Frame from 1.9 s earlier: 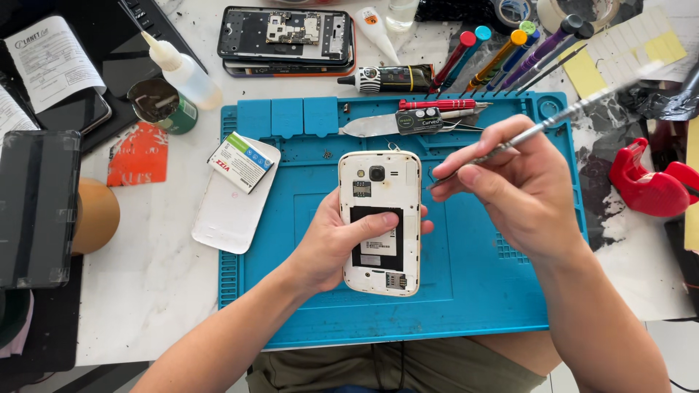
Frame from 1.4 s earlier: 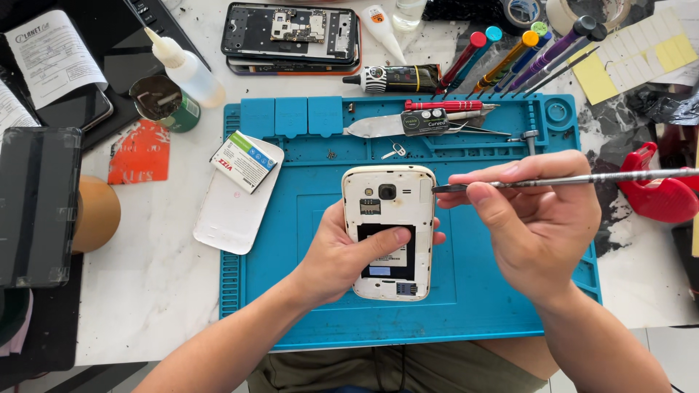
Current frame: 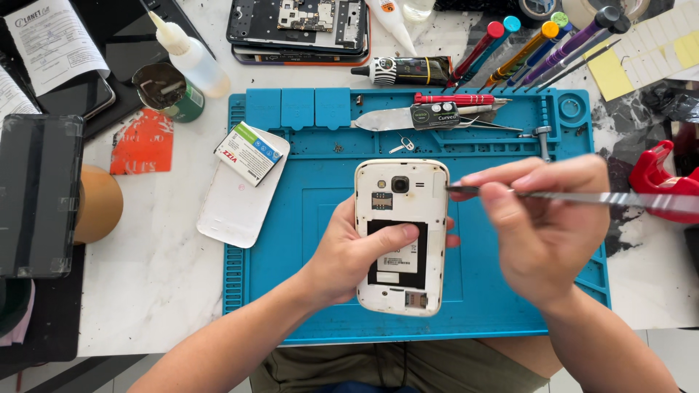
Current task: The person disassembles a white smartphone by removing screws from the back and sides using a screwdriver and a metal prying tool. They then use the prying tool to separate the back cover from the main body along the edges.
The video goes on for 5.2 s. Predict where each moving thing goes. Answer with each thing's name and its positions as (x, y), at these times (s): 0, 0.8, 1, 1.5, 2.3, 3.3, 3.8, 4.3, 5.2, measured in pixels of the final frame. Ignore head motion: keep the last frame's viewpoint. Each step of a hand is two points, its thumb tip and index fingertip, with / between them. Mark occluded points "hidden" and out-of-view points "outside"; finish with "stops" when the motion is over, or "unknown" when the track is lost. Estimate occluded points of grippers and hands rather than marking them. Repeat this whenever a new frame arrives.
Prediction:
white smartphone: (401, 237) (406, 244) (408, 243) (401, 238) (395, 226) (394, 230) (393, 225) (377, 201) (383, 186)
long thin metal prying tool: (579, 196) (539, 120) (545, 121) (524, 115) (457, 151) (457, 154) (460, 147) (465, 144) (444, 160)
left hand: (417, 232)/(437, 192) (419, 235)/(423, 189) (421, 236)/(419, 188) (416, 232)/(413, 187) (403, 212)/(396, 182) (402, 210)/(406, 188) (401, 210)/(392, 182) (377, 192)/(381, 159) (351, 220)/(371, 149)
right hand: (493, 183)/(530, 184) (451, 196)/(505, 185) (451, 198)/(509, 189) (453, 206)/(500, 185) (429, 226)/(463, 204) (434, 211)/(462, 199) (429, 213)/(463, 202) (432, 242)/(471, 210) (422, 237)/(465, 217)

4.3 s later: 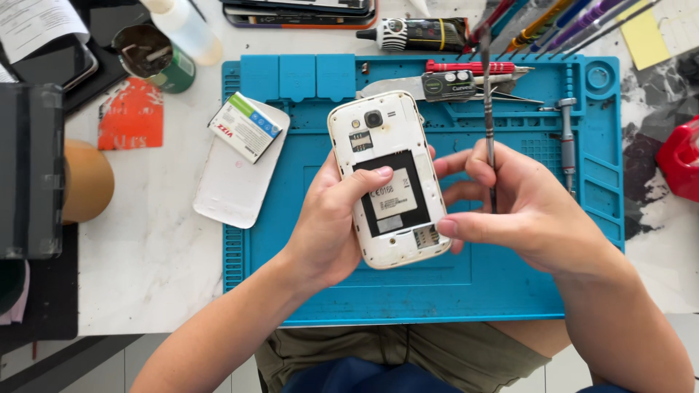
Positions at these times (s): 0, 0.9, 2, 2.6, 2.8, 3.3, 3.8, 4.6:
white smartphone: (388, 180) (394, 164) (406, 196) (407, 196) (394, 194) (398, 208) (376, 218) (379, 215)
long thin metal prying tool: (488, 118) (463, 135) (485, 122) (506, 121) (533, 105) (584, 109) (546, 73) (638, 121)
left hand: (389, 171)/(392, 134) (359, 202)/(383, 123) (382, 184)/(400, 142) (396, 196)/(409, 139) (399, 197)/(421, 150) (381, 198)/(429, 150) (357, 196)/(401, 168) (367, 186)/(407, 158)
right hand: (447, 226)/(491, 192) (435, 220)/(483, 199) (463, 226)/(507, 191) (524, 120)/(528, 173) (542, 114)/(535, 116) (587, 114)/(595, 109) (548, 80)/(552, 76) (593, 35)/(595, 34)

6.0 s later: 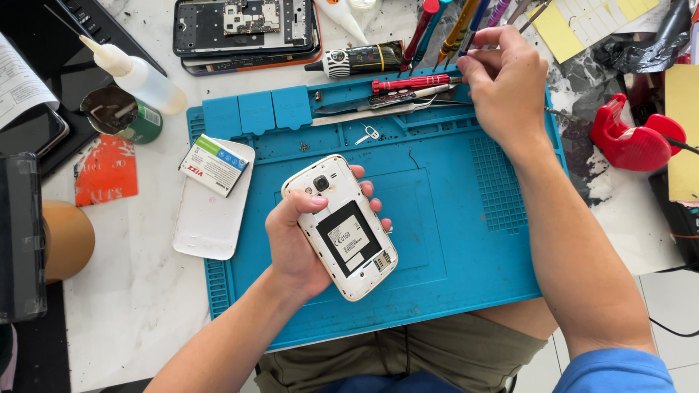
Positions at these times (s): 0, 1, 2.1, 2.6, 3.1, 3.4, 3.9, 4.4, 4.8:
white smartphone: (340, 227) (343, 227) (339, 226) (341, 224) (323, 212) (322, 209) (330, 210) (335, 212) (337, 211)
red screwdriver: (415, 83) (418, 83) (431, 76) (437, 75) (416, 167) (387, 202) (395, 200) (418, 207) (419, 205)
left hand: (324, 202)/(359, 172) (326, 202)/(360, 172) (322, 202)/(357, 172) (323, 200)/(357, 170) (299, 192)/(345, 151) (290, 200)/(345, 156) (311, 218)/(347, 161) (329, 232)/(352, 169) (331, 230)/(353, 170)
right hand: (459, 60)/(468, 45) (451, 88)/(450, 77) (466, 71)/(472, 66) (472, 71)/(477, 63) (422, 184)/(385, 154) (394, 217)/(376, 201) (399, 207)/(379, 201) (403, 211)/(386, 199) (404, 207)/(387, 197)

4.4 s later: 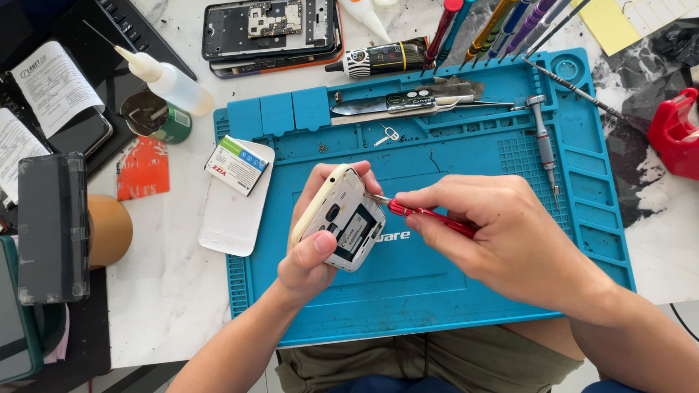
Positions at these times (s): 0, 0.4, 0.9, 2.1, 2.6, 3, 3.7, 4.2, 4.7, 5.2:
white smartphone: (340, 218) (342, 218) (340, 219) (338, 231) (336, 230) (335, 225) (407, 220) (414, 228) (390, 222) (387, 224)
red screwdriver: (428, 216) (429, 214) (427, 215) (398, 215) (388, 213) (407, 214) (432, 244) (434, 261) (421, 265) (444, 269)
left hand: (330, 240)/(361, 175) (332, 238)/(361, 175) (332, 238)/(361, 175) (351, 254)/(360, 193) (347, 252)/(358, 193) (330, 274)/(363, 179) (385, 273)/(369, 241) (365, 201)/(397, 229) (373, 155)/(412, 210) (376, 158)/(401, 213)
right hand: (412, 219)/(395, 206) (413, 215)/(396, 204) (408, 217)/(394, 207) (404, 224)/(390, 220) (401, 225)/(390, 211) (415, 219)/(398, 225) (430, 254)/(421, 247) (447, 271)/(424, 269) (423, 265)/(420, 285) (426, 279)/(422, 278)

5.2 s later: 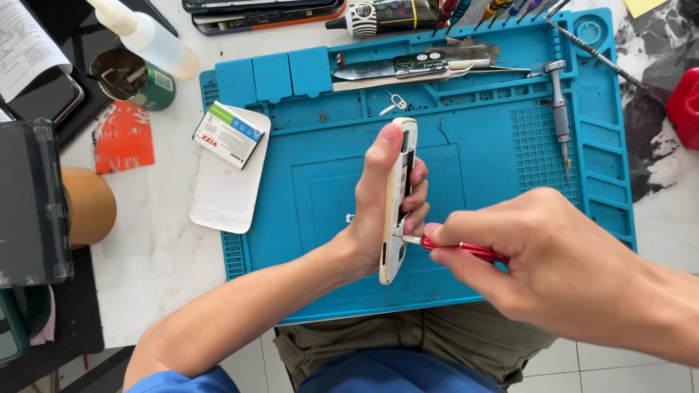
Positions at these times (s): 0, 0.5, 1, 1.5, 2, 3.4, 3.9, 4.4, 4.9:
white smartphone: (399, 201) (395, 198) (404, 201) (404, 198) (388, 189) (393, 214) (378, 230) (367, 240) (362, 243)
red screwdriver: (459, 248) (444, 240) (461, 251) (461, 250) (539, 184) (534, 179) (546, 169) (530, 171) (583, 152)
left hand: (389, 128)/(411, 189) (381, 123)/(410, 184) (394, 129)/(419, 188) (389, 125)/(420, 187) (354, 112)/(423, 188) (389, 183)/(424, 172) (383, 187)/(409, 166) (382, 218)/(415, 186) (374, 235)/(418, 186)
right hand: (440, 258)/(435, 257) (427, 252)/(461, 256) (452, 253)/(439, 249) (461, 258)/(430, 241) (525, 179)/(519, 162) (450, 231)/(444, 186) (551, 186)/(551, 157) (552, 188)/(541, 176) (558, 198)/(568, 133)

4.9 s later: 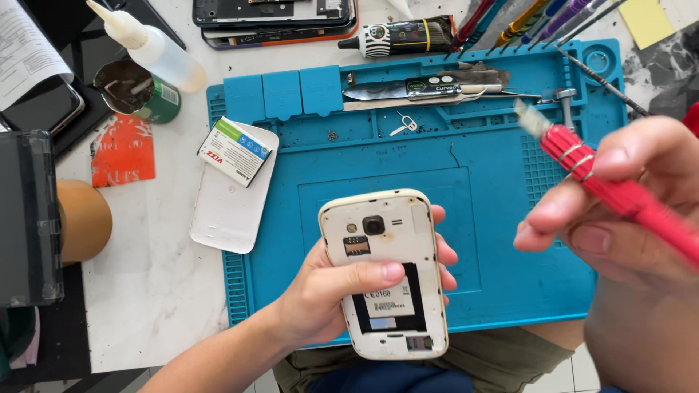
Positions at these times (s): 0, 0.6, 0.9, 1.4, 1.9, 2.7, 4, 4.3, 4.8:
white smartphone: (383, 275) (390, 281) (390, 282) (387, 268) (384, 271) (385, 278) (378, 250) stops
red screwdriver: (617, 191) (569, 270) (562, 259) (543, 143) (523, 171) stops
left hand: (399, 270)/(440, 215) (403, 276)/(446, 221) (398, 277)/(447, 221) (406, 244)/(426, 211) (418, 254)/(411, 233) (414, 251)/(409, 243) (396, 237)/(407, 202) (395, 235)/(408, 202) (396, 233)/(408, 208)
right hand: (587, 234)/(602, 171) (542, 281)/(525, 247) (534, 272)/(520, 239) (534, 165)/(591, 53) (527, 124)/(533, 117) (522, 83)/(521, 85) (460, 253)/(422, 233) (454, 250)/(418, 234) (445, 249)/(417, 237)

